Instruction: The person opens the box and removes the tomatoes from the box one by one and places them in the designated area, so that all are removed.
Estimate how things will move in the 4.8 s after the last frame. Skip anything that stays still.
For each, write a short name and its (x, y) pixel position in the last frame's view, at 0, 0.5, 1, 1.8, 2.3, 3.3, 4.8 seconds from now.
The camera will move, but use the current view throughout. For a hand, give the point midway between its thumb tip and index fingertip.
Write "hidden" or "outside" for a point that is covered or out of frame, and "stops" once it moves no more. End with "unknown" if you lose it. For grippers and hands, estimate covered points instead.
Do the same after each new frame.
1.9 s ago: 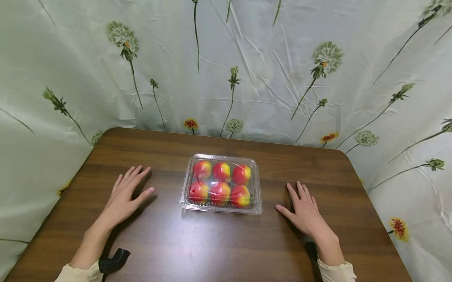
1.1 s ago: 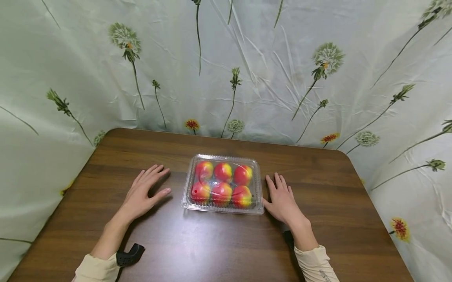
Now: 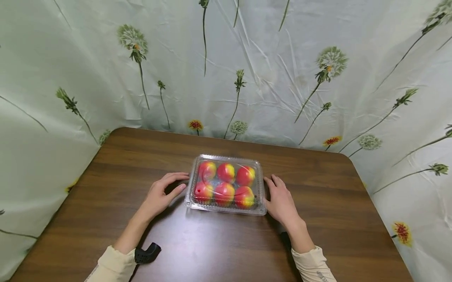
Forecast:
left hand: (183, 183) (185, 188) (183, 191) (184, 196) (182, 201) stops
right hand: (262, 188) (269, 178) (254, 177) (229, 196) stops

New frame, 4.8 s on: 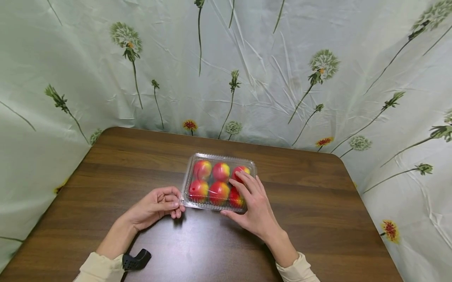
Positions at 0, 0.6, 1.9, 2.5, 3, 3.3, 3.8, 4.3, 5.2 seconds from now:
right hand: (223, 198) (222, 198) (220, 198) (220, 197) (220, 197) (221, 195) (227, 186) (236, 171) (250, 153)

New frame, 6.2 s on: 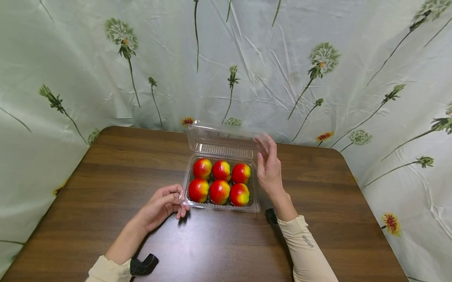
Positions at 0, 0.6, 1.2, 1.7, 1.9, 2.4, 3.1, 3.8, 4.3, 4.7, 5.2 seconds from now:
left hand: (178, 202) (178, 202) (178, 202) (179, 203) (179, 204) (179, 204) (180, 205) (180, 201) (182, 185) (184, 174) (188, 170)
right hand: (259, 145) (259, 150) (257, 152) (256, 152) (254, 154) (254, 155) (253, 157) (254, 157) (255, 158) (255, 158) (255, 166)

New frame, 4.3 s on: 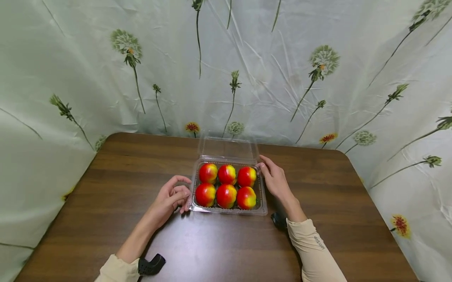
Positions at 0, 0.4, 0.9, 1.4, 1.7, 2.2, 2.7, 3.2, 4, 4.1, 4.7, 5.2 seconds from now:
red and yellow tomato: (246, 198) (246, 198) (246, 198) (246, 198) (246, 198) (246, 198) (246, 198) (247, 197) (248, 195) (248, 196) (250, 193) (256, 187)
left hand: (186, 189) (188, 177) (192, 173) stops
right hand: (258, 160) (258, 161) (259, 168) (257, 176) (255, 182) (248, 191) (243, 196) (244, 197) (246, 194) (247, 194) (251, 190) (258, 185)

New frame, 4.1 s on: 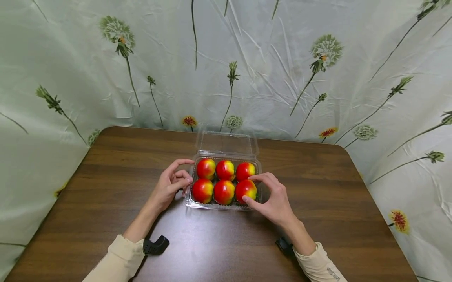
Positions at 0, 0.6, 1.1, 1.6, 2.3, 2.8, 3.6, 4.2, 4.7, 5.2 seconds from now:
red and yellow tomato: (246, 192) (248, 189) (254, 184) (268, 174) (279, 165) (283, 162) (276, 160) stops
right hand: (245, 190) (249, 187) (256, 181) (270, 172) (280, 162) (284, 159) (274, 157) (268, 156) (269, 153) (272, 146)

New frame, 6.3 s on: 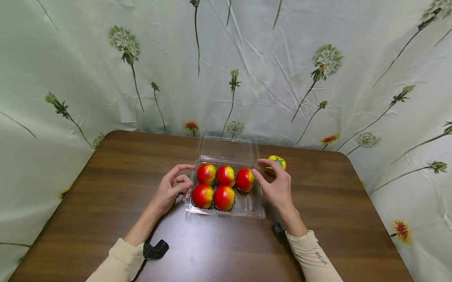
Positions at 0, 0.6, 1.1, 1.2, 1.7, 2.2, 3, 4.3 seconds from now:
red and yellow tomato: (245, 180) (245, 180) (245, 180) (245, 179) (245, 180) (249, 174) (254, 168) (267, 163)
right hand: (255, 167) (249, 172) (242, 178) (241, 179) (242, 180) (246, 173) (250, 167) (264, 161)

